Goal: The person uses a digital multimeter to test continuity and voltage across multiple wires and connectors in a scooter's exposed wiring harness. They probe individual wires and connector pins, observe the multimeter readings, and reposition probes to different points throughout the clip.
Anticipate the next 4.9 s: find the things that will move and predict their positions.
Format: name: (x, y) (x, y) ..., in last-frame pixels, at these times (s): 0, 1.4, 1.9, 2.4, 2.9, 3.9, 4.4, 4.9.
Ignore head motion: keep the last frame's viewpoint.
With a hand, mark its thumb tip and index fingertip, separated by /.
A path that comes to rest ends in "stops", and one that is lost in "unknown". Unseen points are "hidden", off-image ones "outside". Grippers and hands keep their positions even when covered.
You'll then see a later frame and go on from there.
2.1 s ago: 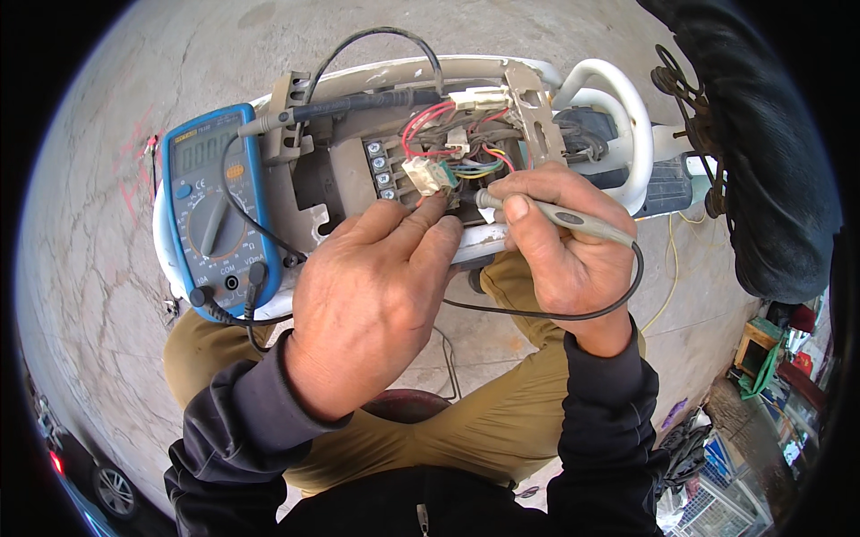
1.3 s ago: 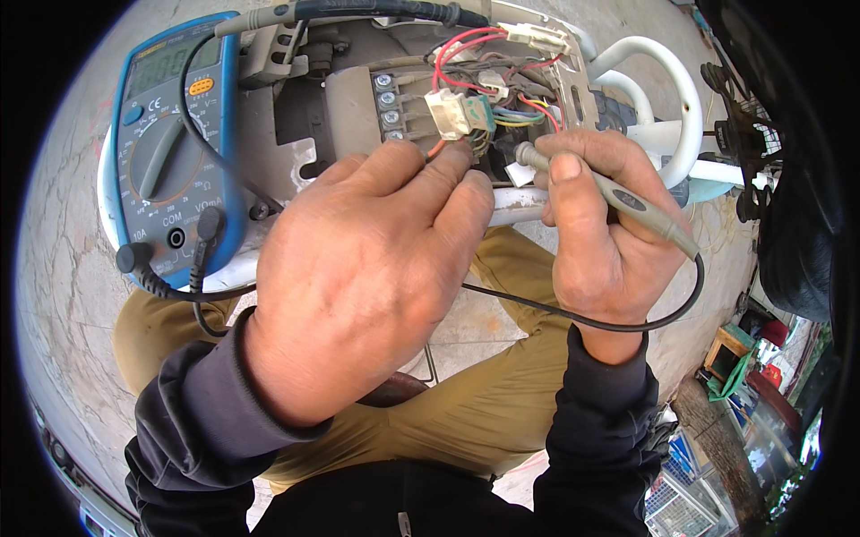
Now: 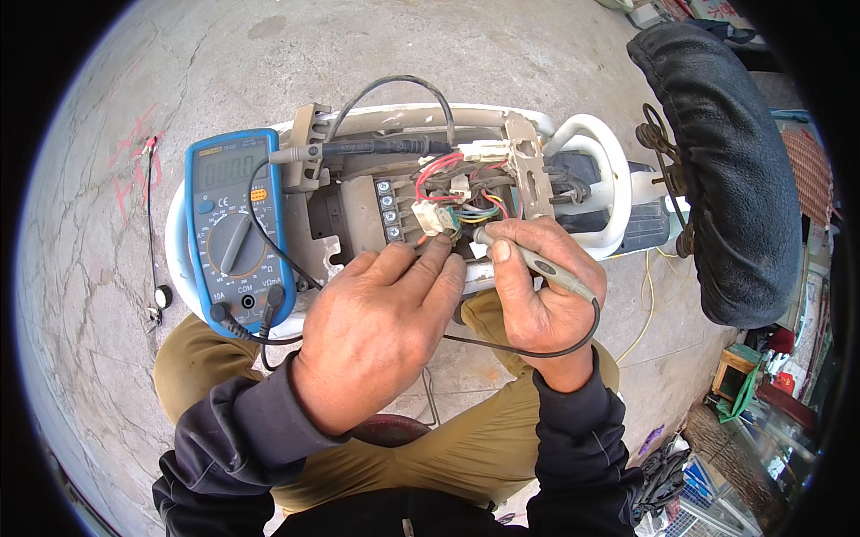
gray multimeter test probe: (537, 263) (533, 265) (526, 260) (520, 256) (517, 253) (510, 255) (512, 254) (519, 267)
right hand: (502, 245)/(497, 228) (494, 252)/(497, 236) (491, 248)/(491, 233) (486, 243)/(484, 230) (484, 247)/(484, 230) (479, 251)/(480, 229) (477, 250)/(480, 230) (485, 263)/(497, 241)

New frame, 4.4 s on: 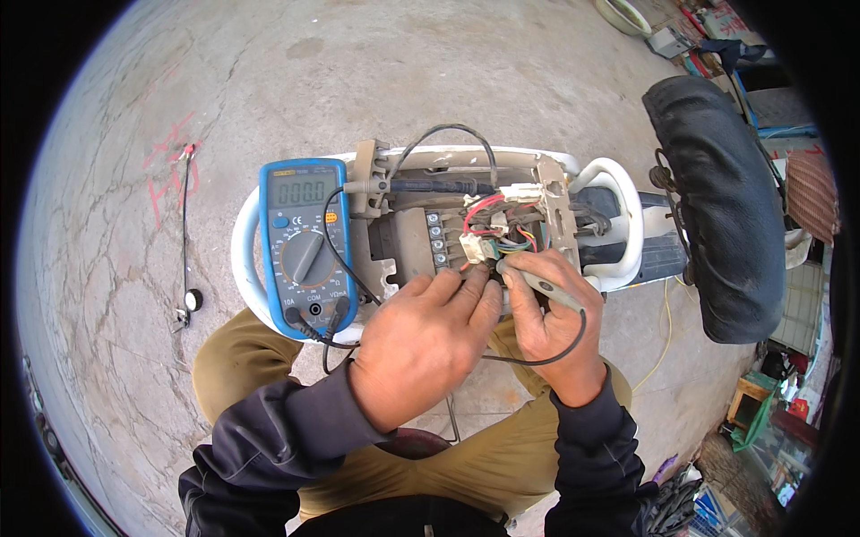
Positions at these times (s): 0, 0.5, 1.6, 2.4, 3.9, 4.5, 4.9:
gray multimeter test probe: (539, 283) (545, 294) (530, 300) stops
right hand: (508, 279)/(513, 262) (516, 291)/(527, 271) (506, 299)/(513, 266) (505, 300)/(513, 267) (507, 294)/(517, 270) stops

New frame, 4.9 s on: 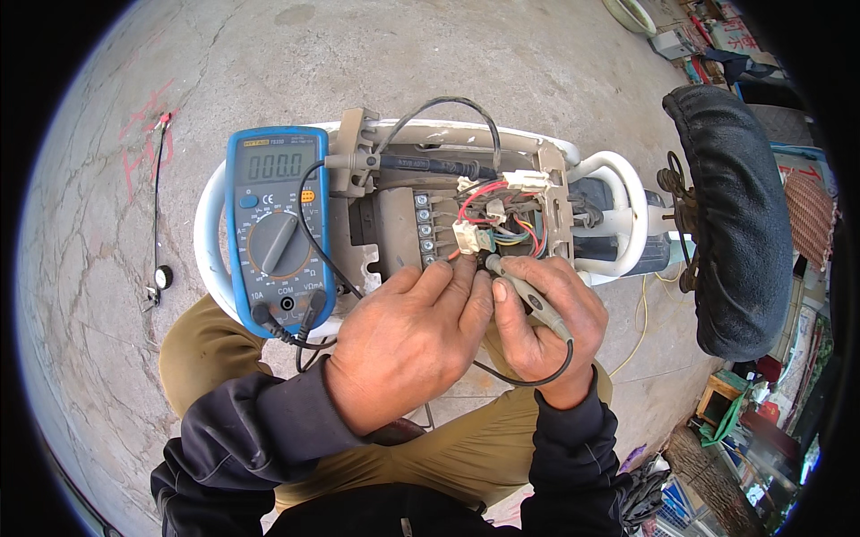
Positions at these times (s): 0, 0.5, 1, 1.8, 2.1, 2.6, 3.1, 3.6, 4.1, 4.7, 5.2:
gray multimeter test probe: (529, 295) (524, 290) (523, 286) (525, 288) (532, 287) (540, 285) (538, 286) (593, 308) (558, 308) (558, 309) (544, 303)
right hand: (502, 285)/(510, 259) (492, 280)/(507, 252) (488, 277)/(505, 250) (493, 277)/(505, 253) (500, 277)/(512, 255) (503, 269)/(512, 253) (512, 272)/(521, 255) (554, 291)/(553, 272) (518, 287)/(530, 270) (518, 286)/(529, 271) (507, 284)/(518, 267)

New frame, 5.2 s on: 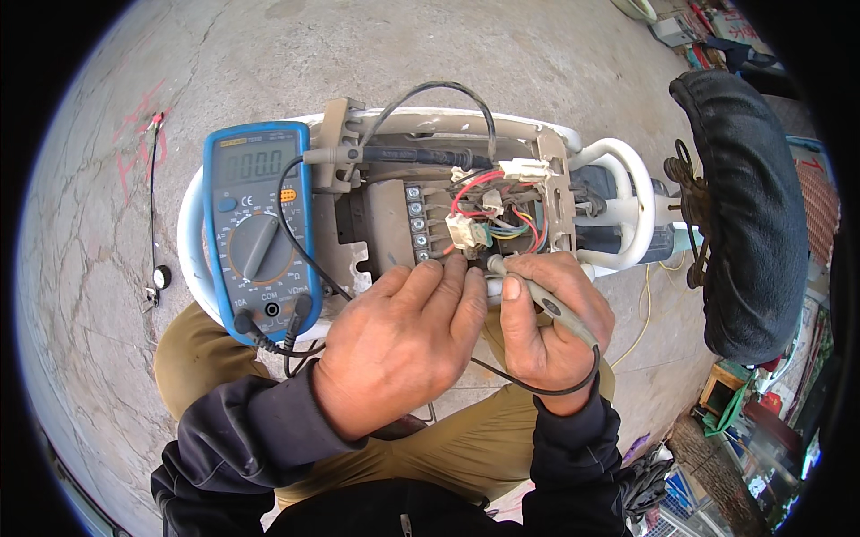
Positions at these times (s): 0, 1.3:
gray multimeter test probe: (544, 301) (527, 301)

